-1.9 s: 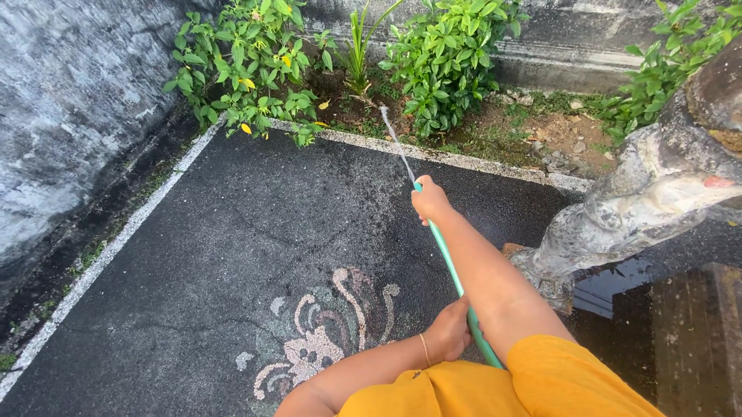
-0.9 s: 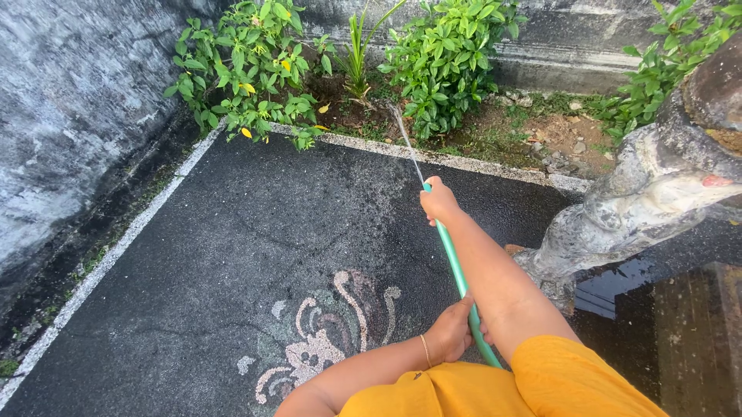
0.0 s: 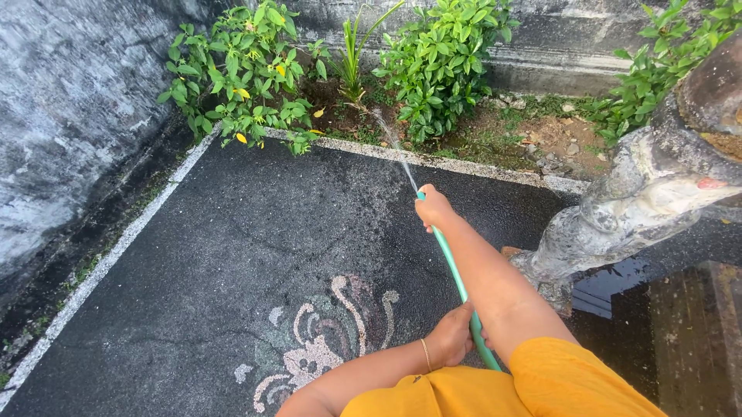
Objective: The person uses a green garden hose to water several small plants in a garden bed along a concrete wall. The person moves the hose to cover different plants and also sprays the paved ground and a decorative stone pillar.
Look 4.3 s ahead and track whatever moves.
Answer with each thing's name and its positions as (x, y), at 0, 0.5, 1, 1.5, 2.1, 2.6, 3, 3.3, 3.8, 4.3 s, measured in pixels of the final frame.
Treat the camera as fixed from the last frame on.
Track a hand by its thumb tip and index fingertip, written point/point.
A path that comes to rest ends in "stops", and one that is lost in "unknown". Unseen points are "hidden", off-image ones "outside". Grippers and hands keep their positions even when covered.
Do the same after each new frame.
green garden hose: (453, 270) (461, 265) (466, 271) (469, 283) (467, 284) (467, 279) (450, 276) (433, 271) stops
left hand: (474, 297)/(485, 323) (470, 296)/(481, 319) (474, 305)/(483, 328) (474, 315)/(480, 341) (473, 312)/(482, 338) (474, 311)/(482, 337) (465, 305)/(475, 332) (455, 302)/(468, 327) stops
right hand: (420, 200)/(419, 199) (455, 178)/(454, 172) (462, 179)/(463, 172) (457, 201)/(456, 199) (461, 195)/(461, 189) (455, 190)/(456, 185) (413, 196)/(413, 191) (384, 200)/(383, 191) stops

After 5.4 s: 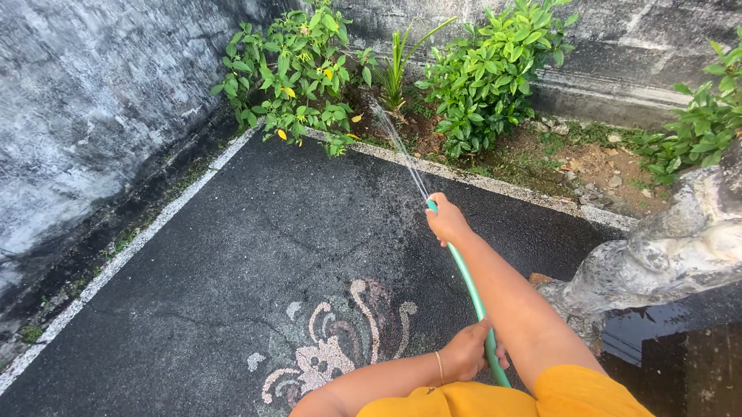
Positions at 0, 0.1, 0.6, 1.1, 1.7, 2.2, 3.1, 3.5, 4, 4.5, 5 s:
green garden hose: (472, 288) (472, 288) (473, 288) (473, 288) (481, 290) (482, 291) (479, 289) (480, 295) (480, 301) (476, 304) (475, 307)
left hand: (488, 315)/(499, 339) (488, 314)/(499, 340) (489, 314)/(499, 339) (490, 316)/(502, 342) (495, 314)/(508, 346) (496, 314)/(507, 344) (493, 313)/(502, 342) (495, 318)/(504, 347) (493, 326)/(502, 361) (491, 333)/(499, 367) (489, 333)/(496, 369)
right hand: (429, 211)/(429, 202) (429, 211)/(428, 202) (429, 210)/(428, 202) (428, 210)/(428, 202) (448, 212)/(447, 208) (448, 212)/(448, 209) (444, 209)/(444, 205) (446, 212)/(446, 207) (449, 215)/(450, 212) (445, 218)/(445, 213) (442, 219)/(442, 214)

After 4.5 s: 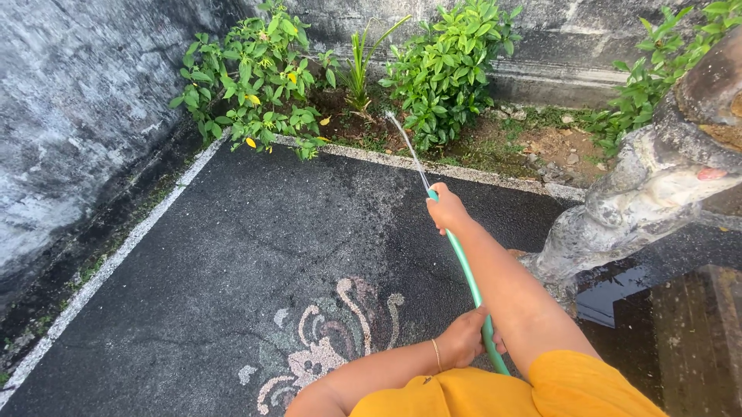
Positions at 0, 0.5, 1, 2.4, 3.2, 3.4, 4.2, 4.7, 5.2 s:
green garden hose: (470, 277) (469, 279) (471, 288) (491, 361) outside outside outside outside (740, 371)
left hand: (486, 302)/(498, 333) (485, 303)/(496, 334) (480, 310)/(489, 338) (502, 391)/outside outside outside outside outside unknown
right hand: (430, 199)/(430, 195) (428, 200)/(428, 196) (453, 196)/(457, 189) (464, 257)/(463, 255) outside outside outside outside outside

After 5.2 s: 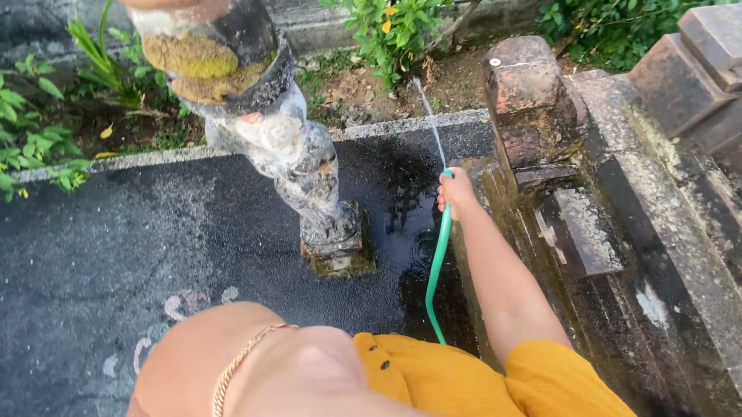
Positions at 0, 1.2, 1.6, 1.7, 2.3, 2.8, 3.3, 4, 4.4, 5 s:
green garden hose: (438, 258) (445, 241) (436, 254) (435, 255) (443, 244) (471, 260) (457, 267) (460, 275) (457, 273) (449, 268)
right hand: (442, 176)/(443, 173) (444, 172)/(447, 166) (440, 170)/(441, 167) (440, 170)/(440, 167) (449, 144)/(454, 144) (452, 160)/(451, 161) (442, 170)/(440, 166) (439, 175)/(437, 172) (434, 178)/(437, 172) (423, 165)/(424, 159)

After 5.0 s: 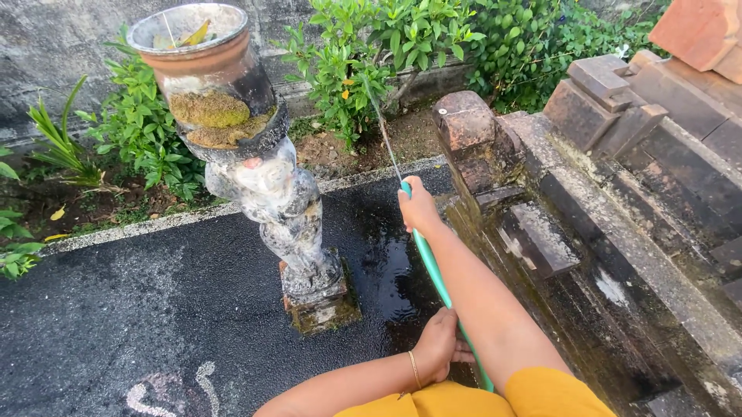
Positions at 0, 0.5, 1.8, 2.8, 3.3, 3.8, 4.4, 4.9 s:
green garden hose: (437, 280) (444, 285) (431, 252) (435, 266) (433, 262) (431, 261) (430, 263) (439, 260)
left hand: (456, 308)/(467, 317) (459, 310)/(472, 317) (465, 309)/(476, 313) (462, 307)/(476, 307) (465, 305)/(478, 309) (467, 308)/(471, 315) (464, 305)/(473, 309) (450, 276)/(461, 290)
right hand: (402, 191)/(402, 188) (410, 201)/(412, 196) (405, 202)/(406, 198) (402, 198)/(403, 194) (403, 206)/(405, 202) (403, 209)/(404, 204) (394, 202)/(396, 197) (403, 163)/(402, 159)

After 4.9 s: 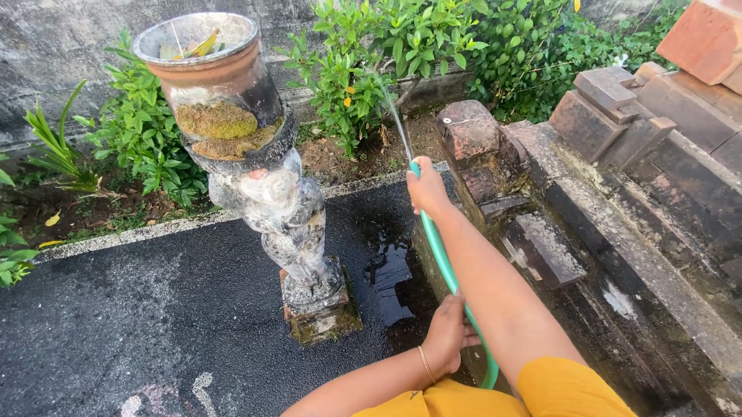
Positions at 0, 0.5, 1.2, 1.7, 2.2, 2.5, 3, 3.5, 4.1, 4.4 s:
green garden hose: (448, 272) (455, 260) (459, 260) (442, 271) (445, 276) (440, 277) (432, 286) (425, 295) (417, 286) (414, 286)
left hand: (459, 289)/(470, 303) (463, 276)/(474, 290) (467, 278)/(478, 292) (471, 310)/(478, 314) (476, 316)/(488, 322) (476, 322)/(486, 327) (464, 329)/(474, 336) (455, 338)/(467, 347) (449, 339)/(459, 346) (448, 328)/(462, 338)
right hand: (411, 173)/(411, 169) (440, 151)/(439, 149) (443, 153)/(441, 149) (407, 199)/(407, 194) (411, 212)/(412, 207) (408, 216)/(410, 212) (404, 222)/(405, 217) (395, 228)/(398, 222) (390, 231)/(394, 225) (386, 225)/(390, 219)

